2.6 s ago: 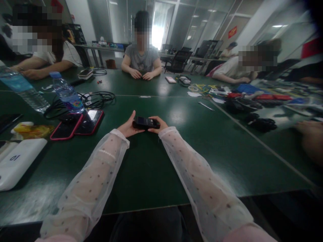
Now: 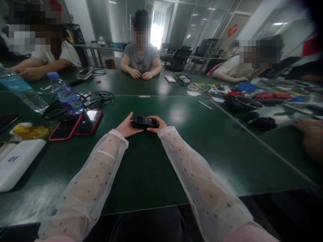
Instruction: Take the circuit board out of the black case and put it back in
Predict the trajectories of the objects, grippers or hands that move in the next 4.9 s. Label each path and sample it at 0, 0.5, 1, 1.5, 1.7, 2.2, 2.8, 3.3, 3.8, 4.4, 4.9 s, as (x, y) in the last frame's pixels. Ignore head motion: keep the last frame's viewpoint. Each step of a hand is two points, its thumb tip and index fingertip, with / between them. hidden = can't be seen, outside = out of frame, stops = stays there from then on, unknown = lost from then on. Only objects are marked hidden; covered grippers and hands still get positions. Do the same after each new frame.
black plastic case: (145, 122) (163, 109) (164, 115) (164, 115) (164, 115) (165, 115) (150, 115) (148, 118) (148, 118) (146, 123) (146, 123)
left hand: (133, 112)/(141, 118) (133, 113)/(142, 119) (134, 113)/(142, 119) (135, 114)/(143, 119) (135, 114)/(143, 119) (135, 114)/(142, 119) (135, 115)/(143, 118) (136, 115)/(143, 118) (135, 114)/(143, 119) (139, 118)/(142, 117) (139, 117)/(143, 117)
right hand: (148, 129)/(149, 119) (162, 116)/(167, 108) (164, 121)/(170, 113) (164, 121)/(170, 113) (163, 121)/(170, 112) (165, 120)/(169, 113) (153, 122)/(155, 111) (151, 125)/(152, 112) (151, 125)/(153, 113) (148, 130)/(149, 119) (148, 130)/(149, 119)

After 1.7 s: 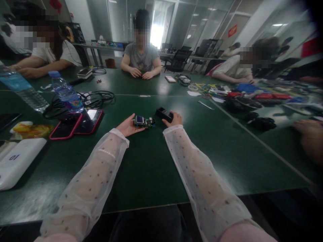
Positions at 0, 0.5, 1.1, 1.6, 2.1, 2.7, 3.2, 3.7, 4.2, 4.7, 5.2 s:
black plastic case: (164, 115) (165, 114) (151, 114) (149, 117) (149, 118) (147, 122) stops
right hand: (163, 121)/(171, 111) (165, 120)/(170, 113) (153, 121)/(155, 111) (152, 124)/(153, 112) (152, 124)/(153, 113) (149, 129)/(149, 118) stops

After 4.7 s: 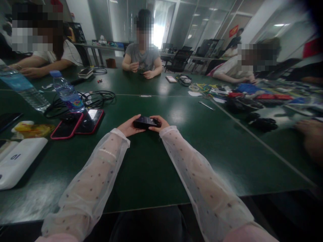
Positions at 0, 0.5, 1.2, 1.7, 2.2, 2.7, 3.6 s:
black plastic case: (147, 122) (147, 122) (165, 109) (167, 114) (167, 115) (167, 114) (149, 118)
right hand: (149, 129)/(150, 118) (149, 129)/(150, 119) (164, 114)/(170, 108) (167, 119)/(172, 113) (166, 119)/(172, 113) (167, 119)/(172, 113) (150, 124)/(152, 112)

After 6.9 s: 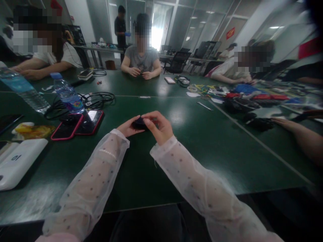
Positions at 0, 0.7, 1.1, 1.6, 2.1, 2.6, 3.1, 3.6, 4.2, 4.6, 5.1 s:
black plastic case: (142, 123) (145, 124) (145, 124) (161, 110) (165, 115) (163, 116) (163, 116) (154, 114) (145, 124) stops
right hand: (145, 122)/(141, 121) (146, 129)/(148, 118) (146, 130)/(148, 119) (161, 116)/(166, 110) (163, 120)/(170, 113) (162, 121)/(168, 114) (163, 120)/(167, 113) (155, 120)/(158, 110) (148, 130)/(147, 119) stops

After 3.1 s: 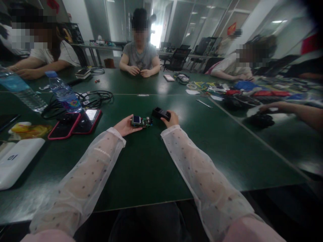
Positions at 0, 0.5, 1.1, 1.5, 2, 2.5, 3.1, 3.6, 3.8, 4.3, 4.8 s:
black plastic case: (161, 114) (152, 112) (144, 122) (144, 122) (144, 122) (143, 123) (144, 122) (148, 117) (159, 109) (162, 114) (162, 114)
right hand: (161, 118)/(166, 111) (153, 118)/(156, 107) (146, 128)/(145, 117) (146, 128)/(146, 117) (146, 128)/(146, 117) (146, 129)/(146, 117) (146, 129)/(147, 118) (150, 124)/(152, 113) (158, 116)/(163, 107) (163, 119)/(167, 111) (163, 119)/(167, 111)

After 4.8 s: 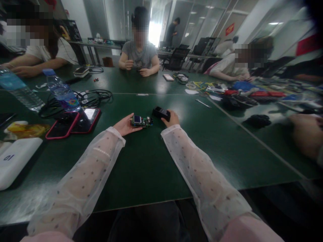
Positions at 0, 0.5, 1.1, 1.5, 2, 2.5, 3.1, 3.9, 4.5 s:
black plastic case: (161, 114) (161, 114) (161, 114) (158, 109) (146, 116) (143, 122) stops
right hand: (162, 119)/(166, 110) (163, 119)/(167, 110) (162, 119)/(167, 111) (158, 115)/(163, 107) (147, 124)/(150, 112) (145, 129)/(146, 118) stops

